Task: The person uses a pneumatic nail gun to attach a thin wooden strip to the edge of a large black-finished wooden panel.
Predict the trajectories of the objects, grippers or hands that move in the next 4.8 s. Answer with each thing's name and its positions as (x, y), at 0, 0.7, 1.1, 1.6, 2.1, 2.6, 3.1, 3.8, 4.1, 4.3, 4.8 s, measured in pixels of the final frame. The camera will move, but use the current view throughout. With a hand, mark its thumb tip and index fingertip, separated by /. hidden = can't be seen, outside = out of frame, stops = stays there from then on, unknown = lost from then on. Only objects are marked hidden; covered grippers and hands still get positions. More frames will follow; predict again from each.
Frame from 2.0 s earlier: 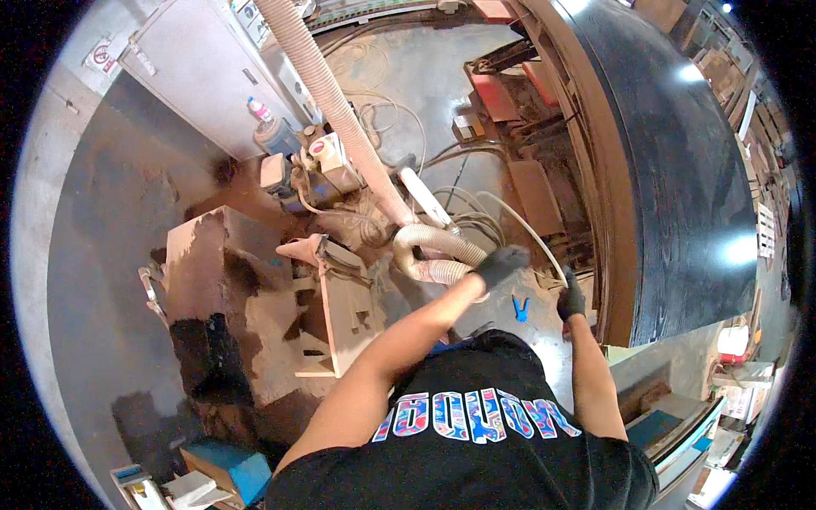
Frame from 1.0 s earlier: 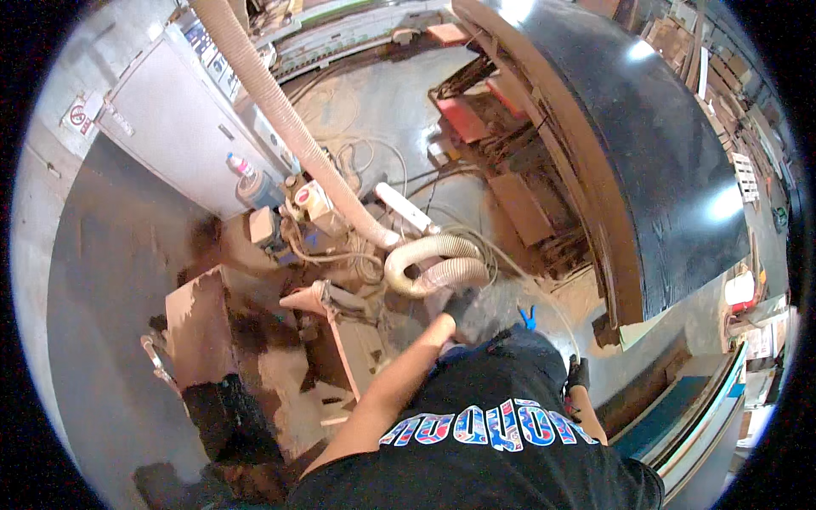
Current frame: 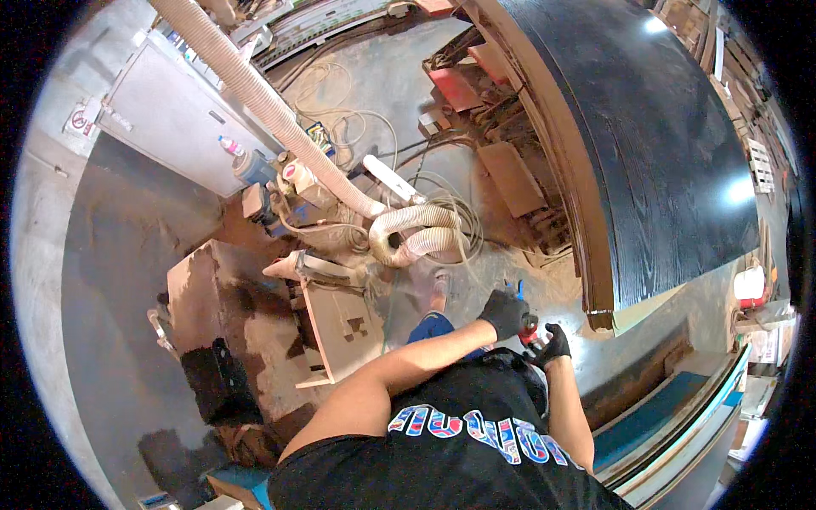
red pneumatic nail gun: (528, 329) (538, 325) (530, 348) (556, 353) (568, 420) (544, 411) (547, 380) (546, 395) (552, 347) (557, 324) (549, 311)
thin pale air hose: (477, 277) (471, 285) (462, 316) (471, 315) (501, 328) (510, 246) (517, 256) (539, 269) (547, 240) (534, 217) (525, 199)
corrugated dust hose with white nozzle: (395, 221) (395, 221) (416, 249) (423, 249) (422, 197) (422, 197) (422, 197) (396, 216) (393, 231) stops
left hand: (535, 318)/(524, 314) (452, 205)/(441, 208) (433, 229)/(427, 228) (415, 235)/(409, 231) (353, 211)/(343, 203) (360, 270)/(354, 263) (364, 284)/(359, 280) (403, 227)/(399, 222) (359, 261)/(355, 258) (346, 278)/(342, 278) (337, 276)/(339, 275)
right hand: (546, 322)/(543, 326) (535, 326)/(538, 326) (541, 344)/(543, 347) (564, 342)/(563, 345) (584, 417)/(580, 413) (556, 406)/(552, 402) (558, 381)/(553, 377) (552, 398)/(546, 395) (558, 352)/(551, 351) (559, 329)/(552, 330) (549, 299)/(545, 303)

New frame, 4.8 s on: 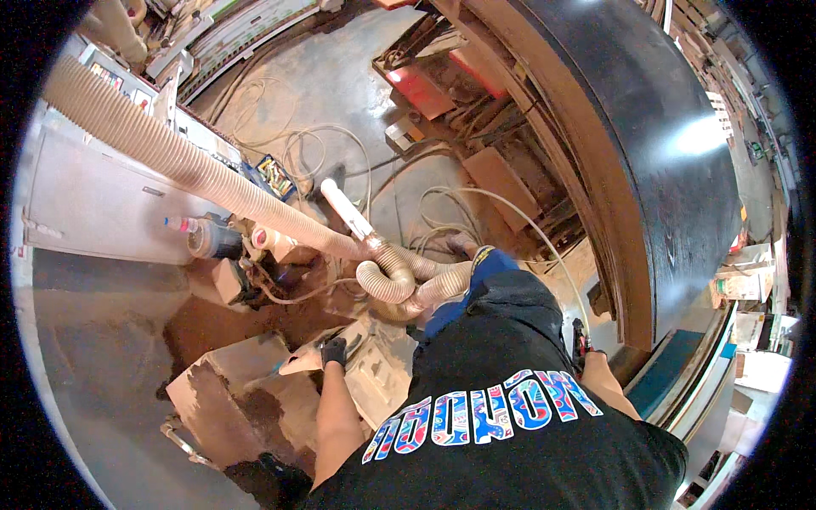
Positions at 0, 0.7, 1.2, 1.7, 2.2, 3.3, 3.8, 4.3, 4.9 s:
red pneumatic nail gun: (581, 342) (578, 349) (583, 355) (588, 376) hidden (571, 493) outside outside outside
thin pale air hose: (542, 233) (536, 225) (549, 240) (558, 255) (549, 326) (495, 354) (470, 358) (494, 428) (494, 499)
left hand: (348, 337)/(348, 333) (290, 291)/(298, 294) (358, 332)/(365, 340) (373, 332)/(369, 324) (426, 305)/(417, 302) (534, 241)/(535, 243) (581, 322)/(579, 319) (592, 386)/(585, 382) (561, 376)/(558, 380)
right hand: (581, 331)/(576, 334) (579, 346)/(575, 347) (580, 364)/(575, 365) (582, 386)/(579, 385) (596, 415)/(593, 413) (588, 505)/(590, 500) outside outside outside

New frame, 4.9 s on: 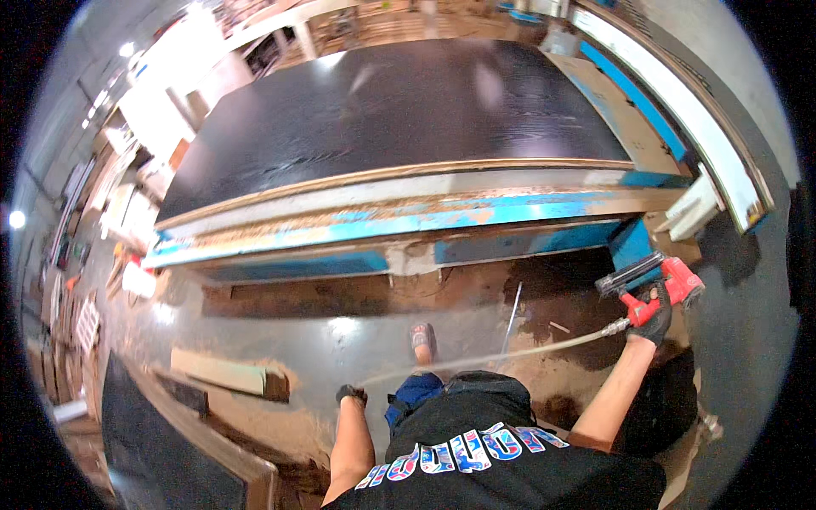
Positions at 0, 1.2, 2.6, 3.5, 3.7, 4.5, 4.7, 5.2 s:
red pneumatic nail gun: (654, 284) (678, 184) (647, 171) (656, 180) (668, 201) (604, 176) (596, 173) (591, 174)
thin pale air hose: (472, 361) (618, 258) (636, 222) (639, 235) (633, 260) (585, 234) (581, 239) (581, 240)
left hand: (340, 387)/(344, 386) (585, 178)/(585, 174) (619, 175)/(615, 156) (616, 176)/(613, 157) (602, 176)/(598, 156) (530, 182)/(512, 152) (533, 180)/(515, 151) unknown
right hand: (661, 284)/(664, 270) (679, 179)/(679, 188) (643, 168)/(644, 174) (654, 186)/(653, 184) (665, 210)/(665, 208) (604, 177)/(604, 180) (597, 172)/(598, 178) (589, 174)/(592, 179)

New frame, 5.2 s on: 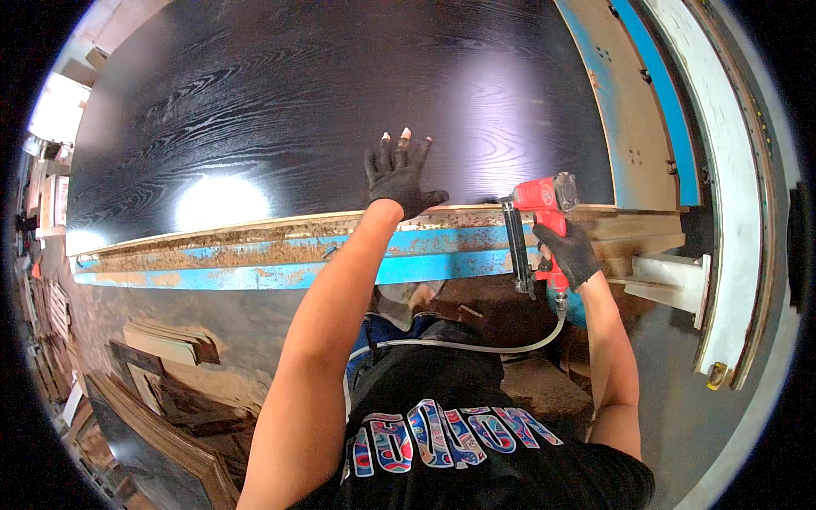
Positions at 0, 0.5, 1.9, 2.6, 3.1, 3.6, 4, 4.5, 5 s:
red pneumatic nail gun: (541, 227) (543, 229) (557, 236) (441, 228) (385, 216) (375, 219) (379, 219) (406, 219) (481, 270)
thin pale air hose: (472, 348) (470, 349) (463, 359) (372, 347) (347, 338) (344, 339) (347, 339) (361, 346) (372, 352)
right hand: (537, 229)/(540, 235) (540, 230)/(541, 237) (552, 238)/(554, 240) (438, 235)/(446, 242) (382, 225)/(396, 236) (371, 226)/(385, 239) (374, 225)/(389, 238) (399, 229)/(410, 234) (481, 272)/(482, 258)

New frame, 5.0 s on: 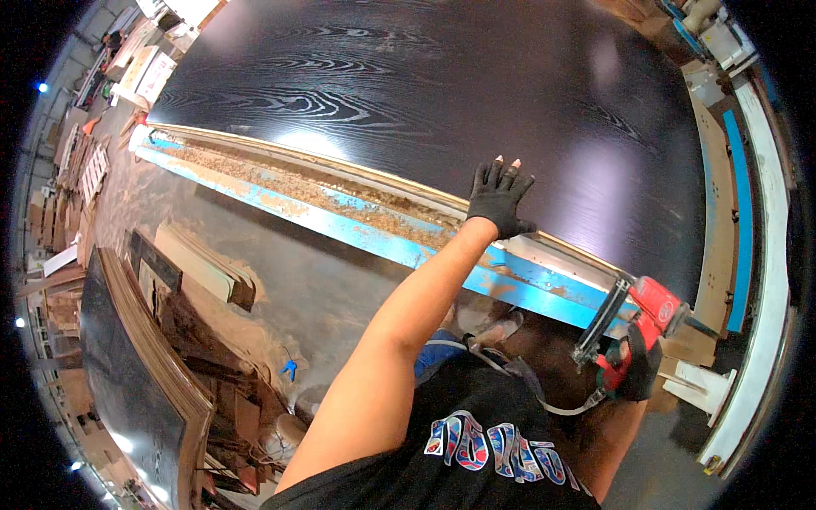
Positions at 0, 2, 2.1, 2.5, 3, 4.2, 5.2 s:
red pneumatic nail gun: (634, 326) (376, 266) (360, 251) (371, 221) (383, 211) (390, 212) (395, 218)
thin pale air hose: (510, 370) (282, 321) (270, 309) (275, 292) (286, 286) (293, 287) (294, 288)
left hand: (534, 227)/(533, 177) (310, 154)/(324, 128) (308, 155)/(321, 127) stops
right hand: (636, 327)/(636, 318) (365, 275)/(373, 264) (354, 265)/(353, 247) (364, 240)/(361, 219) (380, 204)/(380, 217) (385, 206)/(386, 220) (388, 214)/(388, 226)

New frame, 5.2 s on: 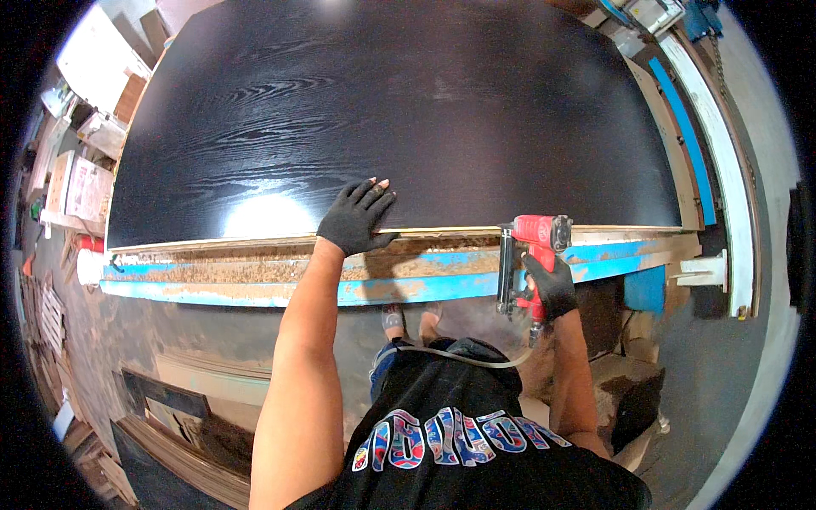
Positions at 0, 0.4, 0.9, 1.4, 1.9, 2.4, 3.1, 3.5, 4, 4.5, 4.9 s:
red pneumatic nail gun: (534, 258) (546, 276) (543, 272) (531, 259) (529, 258) (527, 261) (517, 248) (517, 248) (516, 249) (520, 249) (532, 258)
left hand: (393, 233)/(393, 192) (404, 229)/(401, 186) (437, 230)/(434, 187) stops
right hand: (526, 257)/(528, 266) (540, 276)/(538, 280) (538, 271)/(538, 283) (526, 260)/(528, 273) (525, 260)/(527, 269) (522, 263)/(525, 274) (511, 251)/(514, 260) (511, 251)/(513, 259) (511, 252)/(513, 260) (514, 250)/(517, 262) (526, 257)/(529, 270)

